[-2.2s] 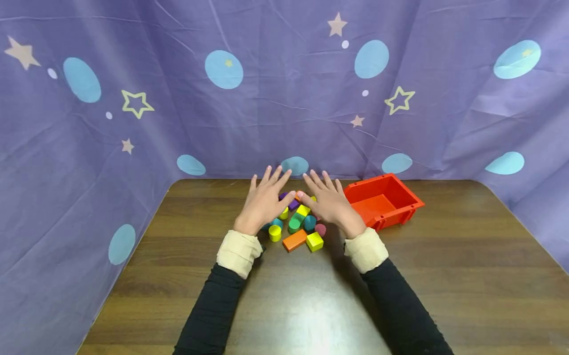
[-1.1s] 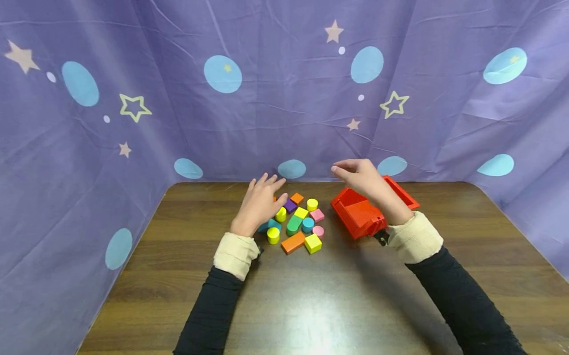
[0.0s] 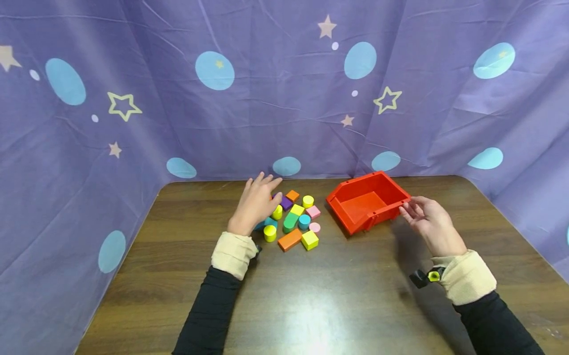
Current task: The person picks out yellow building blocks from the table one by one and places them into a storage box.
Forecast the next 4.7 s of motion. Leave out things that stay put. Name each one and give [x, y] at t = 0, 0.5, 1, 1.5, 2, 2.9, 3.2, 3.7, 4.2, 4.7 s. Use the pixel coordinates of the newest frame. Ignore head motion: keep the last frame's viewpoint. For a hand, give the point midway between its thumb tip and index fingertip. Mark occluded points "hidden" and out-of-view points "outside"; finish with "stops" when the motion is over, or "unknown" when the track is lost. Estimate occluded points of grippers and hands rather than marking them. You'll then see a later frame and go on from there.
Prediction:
right hand: [403, 195] [391, 202] [385, 204] [383, 204] [383, 204] [377, 206] [378, 207] [378, 206] [381, 206] [382, 202]

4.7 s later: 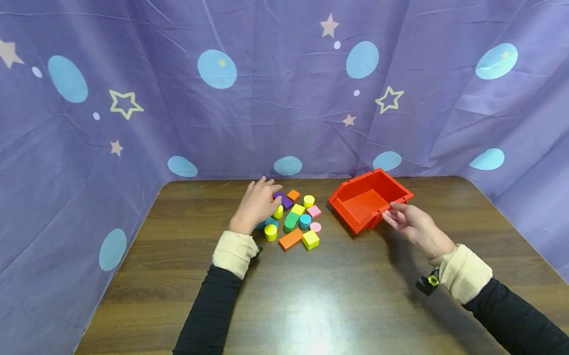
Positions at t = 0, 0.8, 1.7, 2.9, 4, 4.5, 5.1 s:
yellow cylinder block: [278, 212] [278, 212] [278, 212] [278, 212] [280, 212] [279, 209] [298, 205]

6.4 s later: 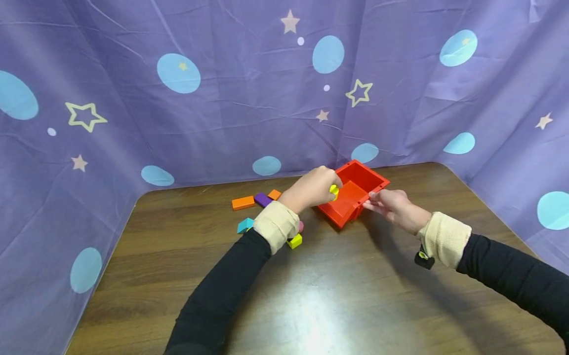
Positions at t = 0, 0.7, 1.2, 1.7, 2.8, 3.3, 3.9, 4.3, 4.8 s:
yellow cylinder block: [333, 192] [342, 185] [350, 178] [353, 173] [356, 182] [356, 187] [351, 187] [348, 187] [344, 187]
left hand: [331, 192] [340, 184] [348, 176] [351, 171] [351, 184] [348, 188] [349, 187] [349, 187] [342, 180]

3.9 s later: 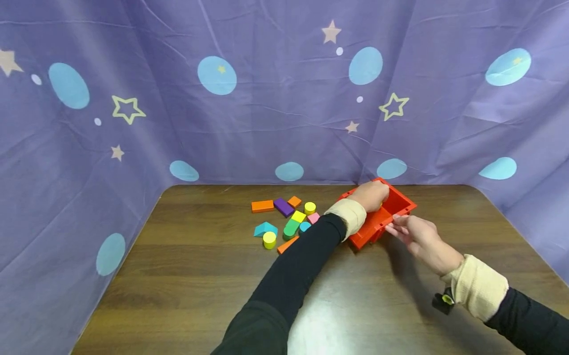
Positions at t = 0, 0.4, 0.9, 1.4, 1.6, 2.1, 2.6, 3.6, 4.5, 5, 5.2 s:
left hand: [373, 202] [372, 202] [366, 194] [348, 185] [339, 189] [319, 208] [311, 234] [302, 248] stops

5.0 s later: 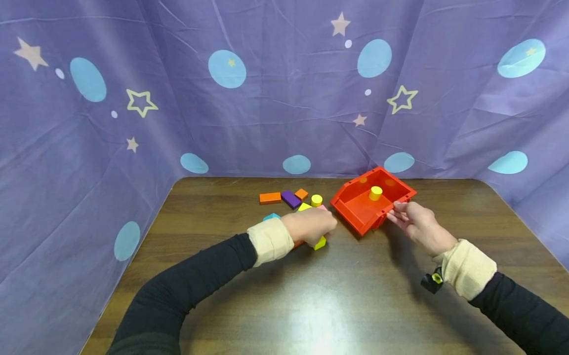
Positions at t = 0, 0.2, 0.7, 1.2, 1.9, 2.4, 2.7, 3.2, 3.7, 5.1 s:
yellow cube block: [319, 242] [319, 242] [319, 242] [319, 242] [319, 242] [323, 241] [328, 232] [344, 209] [355, 197] [367, 193]
left hand: [311, 237] [312, 236] [312, 235] [314, 237] [313, 237] [313, 235] [319, 229] [334, 209] [349, 197] [362, 188]

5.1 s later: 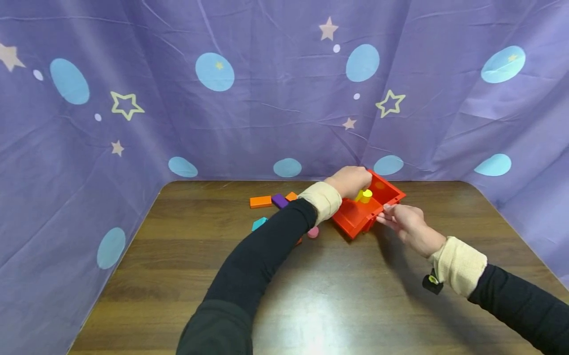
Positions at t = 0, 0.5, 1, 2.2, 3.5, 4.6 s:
left hand: [352, 191] [357, 190] [357, 194] [358, 199] [357, 201] [344, 188]

